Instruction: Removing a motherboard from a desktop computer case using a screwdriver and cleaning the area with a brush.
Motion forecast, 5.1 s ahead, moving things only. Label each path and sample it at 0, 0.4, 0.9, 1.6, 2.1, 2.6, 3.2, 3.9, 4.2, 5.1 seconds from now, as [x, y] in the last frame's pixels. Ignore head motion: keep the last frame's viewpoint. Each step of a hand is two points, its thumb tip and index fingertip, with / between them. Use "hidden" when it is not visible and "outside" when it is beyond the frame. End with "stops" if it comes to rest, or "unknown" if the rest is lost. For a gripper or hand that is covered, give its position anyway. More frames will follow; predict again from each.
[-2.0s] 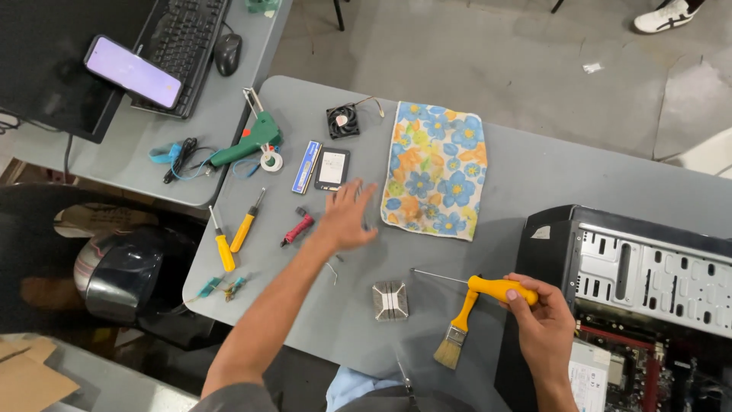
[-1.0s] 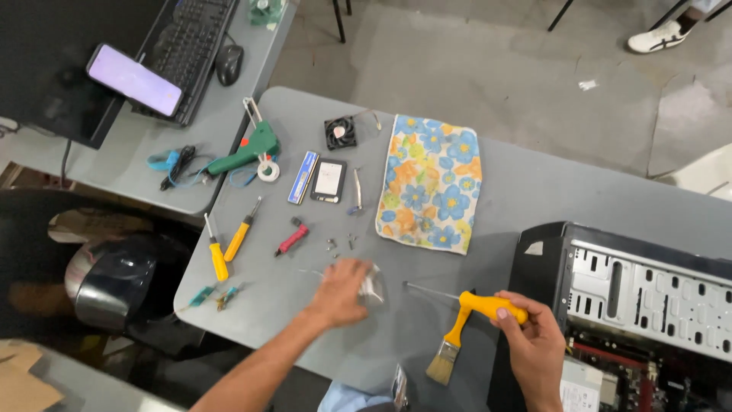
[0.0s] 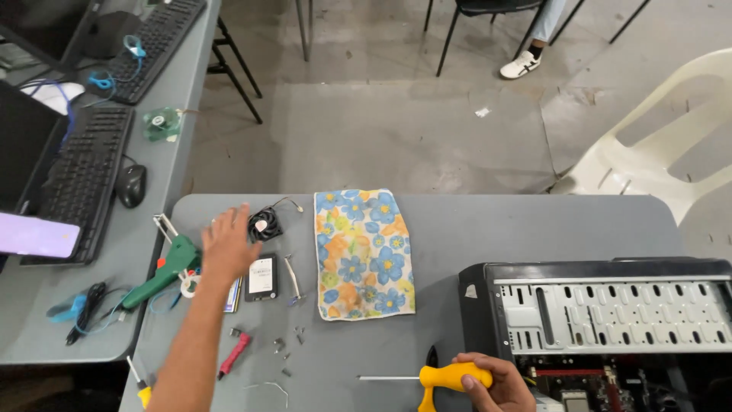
large yellow-handled screwdriver: [438, 377] outside outside outside outside outside outside outside outside outside
square aluminium heatsink: [254, 275] [231, 239] stops
open black desktop computer case: [606, 343] [606, 343] [640, 381] [611, 355] [618, 371] [623, 375] [631, 380] stops
left hand: [259, 244]/[244, 206] [389, 396]/[370, 368] outside/[494, 397] outside/[507, 405] outside/[500, 402] outside/[499, 400] outside/[499, 401] [612, 381]/[609, 368] [588, 372]/[580, 368] [510, 368]/[495, 356]
right hand: [467, 374]/[471, 363] [656, 392]/[642, 369] outside outside outside outside outside outside outside outside

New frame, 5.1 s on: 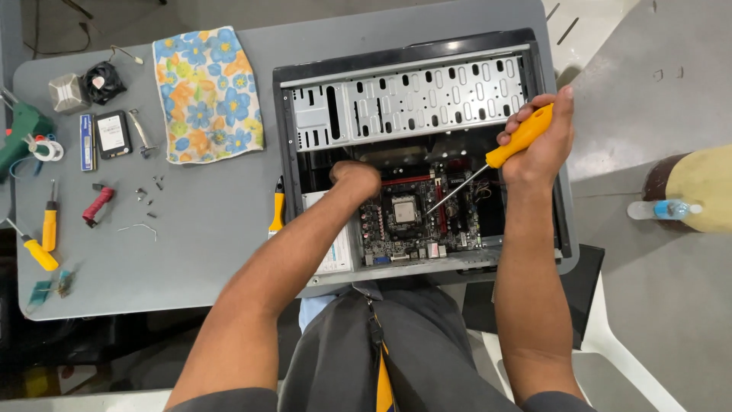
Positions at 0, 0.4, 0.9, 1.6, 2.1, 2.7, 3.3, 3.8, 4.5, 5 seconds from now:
large yellow-handled screwdriver: [506, 151] [505, 153] [503, 155] [509, 148] [539, 147] [636, 130] [565, 197] stops
left hand: [364, 192]/[357, 187] [365, 192]/[356, 187] [363, 188]/[355, 182] [360, 169]/[360, 179] [364, 171]/[362, 179] [459, 196]/[464, 192] [481, 198]/[478, 199] [478, 201]/[472, 200] [483, 210]/[481, 208] [475, 205]/[475, 207]
right hand: [574, 92]/[536, 101] [567, 93]/[532, 107] [558, 91]/[527, 107] [581, 89]/[547, 101] [633, 105]/[590, 103] outside/[691, 72] [536, 194]/[563, 177] [535, 191]/[560, 184] stops

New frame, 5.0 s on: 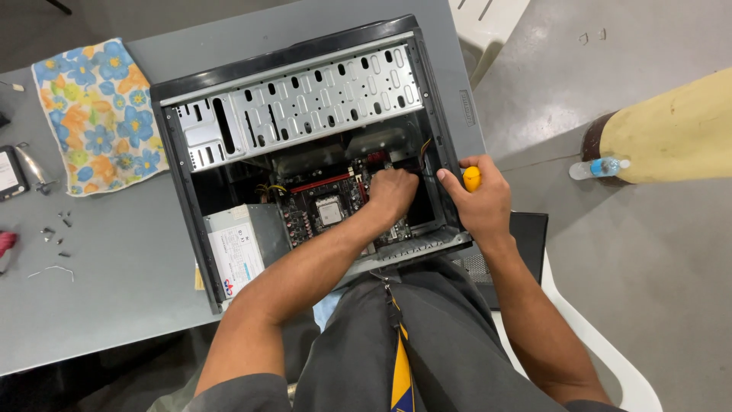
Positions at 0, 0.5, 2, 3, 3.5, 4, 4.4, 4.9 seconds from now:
large yellow-handled screwdriver: [471, 179] [470, 179] [473, 178] [474, 175] [471, 177] [473, 173] [609, 216] [422, 229]
open black desktop computer case: [313, 161] [314, 162] [318, 176] [316, 179] [314, 179] [312, 168] [304, 173] [304, 173]
left hand: [401, 191]/[402, 193] [407, 184]/[407, 180] [402, 195]/[397, 198] [409, 198]/[392, 197] [413, 184]/[397, 188] [407, 175]/[404, 176] [375, 177]/[379, 185] [401, 232]/[418, 228]
right hand: [440, 173]/[464, 166] [439, 174]/[463, 168] [441, 173]/[464, 164] [441, 171]/[462, 161] [438, 173]/[461, 162] [443, 168]/[461, 160] [610, 223]/[650, 199] [427, 235]/[420, 239]

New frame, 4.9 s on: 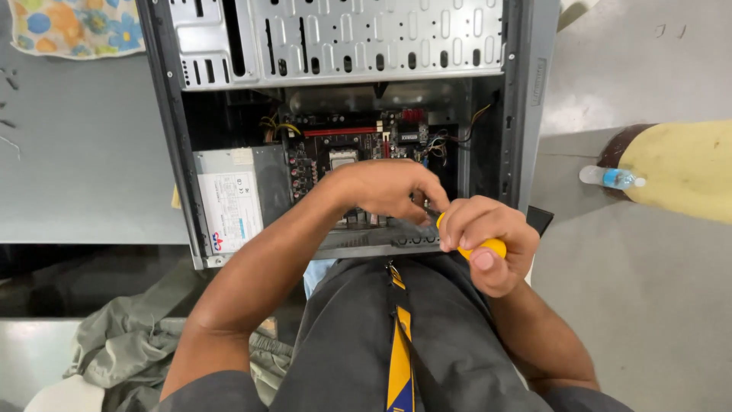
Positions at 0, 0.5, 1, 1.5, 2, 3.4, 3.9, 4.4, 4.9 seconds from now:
large yellow-handled screwdriver: [471, 240] [463, 239] [464, 243] [455, 243] [444, 253] [466, 238] [471, 230] [477, 228] [528, 216]
left hand: [431, 221]/[451, 223] [437, 223]/[435, 235] [436, 222]/[429, 234] [434, 225]/[436, 237] [422, 230]/[431, 238] [430, 216]/[426, 218] [434, 227]/[435, 221] [441, 221]/[449, 216] [442, 155]/[419, 174]
right hand: [478, 252]/[463, 248] [471, 241]/[462, 241] [477, 243]/[467, 243] [465, 268]/[471, 241] [446, 286]/[439, 247] [483, 274]/[467, 223] [487, 277]/[480, 220] [456, 238]/[486, 206] [552, 208]/[581, 189]

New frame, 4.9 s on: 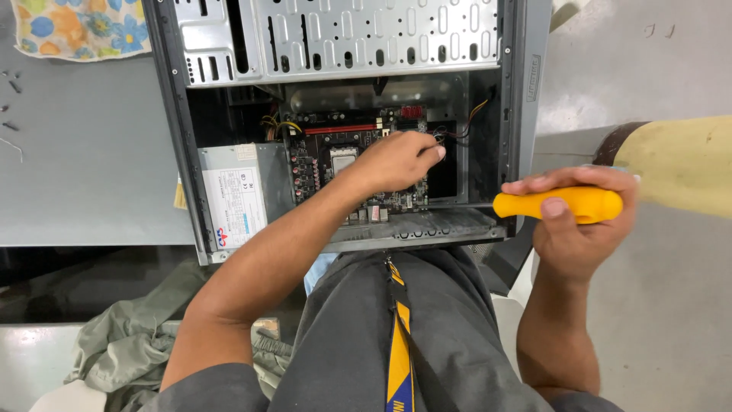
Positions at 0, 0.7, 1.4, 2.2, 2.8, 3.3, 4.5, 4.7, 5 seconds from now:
large yellow-handled screwdriver: [528, 205] [498, 111] [430, 94] [435, 96] [417, 104] [426, 106] [412, 120] [413, 117] [419, 111]
left hand: [443, 150]/[421, 170] [408, 125]/[420, 112] [406, 117]/[392, 127] [405, 116]/[389, 127] [397, 119]/[385, 132] [400, 119]/[382, 134] [396, 126]/[386, 137] [397, 129]/[397, 127] [397, 124]/[396, 119]
right hand: [551, 196]/[578, 177] [489, 95]/[527, 65] [391, 95]/[414, 75] [395, 97]/[421, 75] [402, 111]/[417, 73] [406, 104]/[435, 81] [414, 117]/[415, 91] [427, 111]/[406, 81] [424, 108]/[429, 81]

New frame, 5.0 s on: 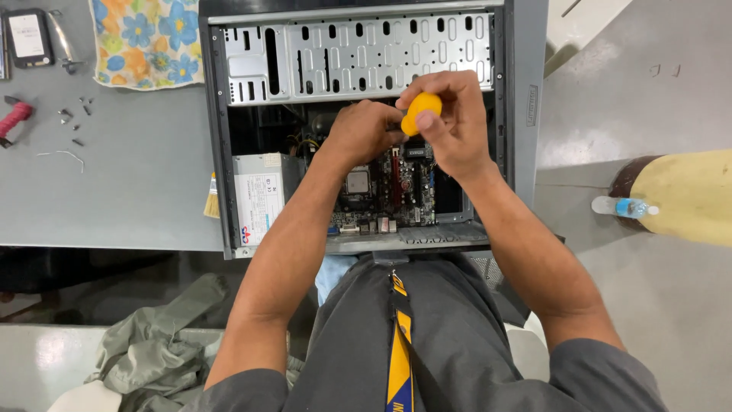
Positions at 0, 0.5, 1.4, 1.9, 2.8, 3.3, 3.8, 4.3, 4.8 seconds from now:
large yellow-handled screwdriver: [419, 116] [435, 122] [427, 111] [424, 110] [443, 111] [465, 109] [467, 108] [297, 91] [254, 97]
left hand: [406, 140]/[405, 136] [415, 143]/[421, 99] [407, 133]/[393, 141] [415, 138]/[411, 127] [418, 134]/[407, 132] [383, 108]/[379, 122] [383, 100]/[375, 148] [282, 116]/[283, 97] [293, 122]/[282, 119]
right hand: [422, 112]/[427, 92] [417, 117]/[432, 97] [402, 123]/[424, 90] [401, 119]/[422, 87] [409, 110]/[437, 77] [463, 79]/[487, 67] [493, 67]/[519, 54] [257, 96]/[283, 69] [220, 107]/[244, 86]

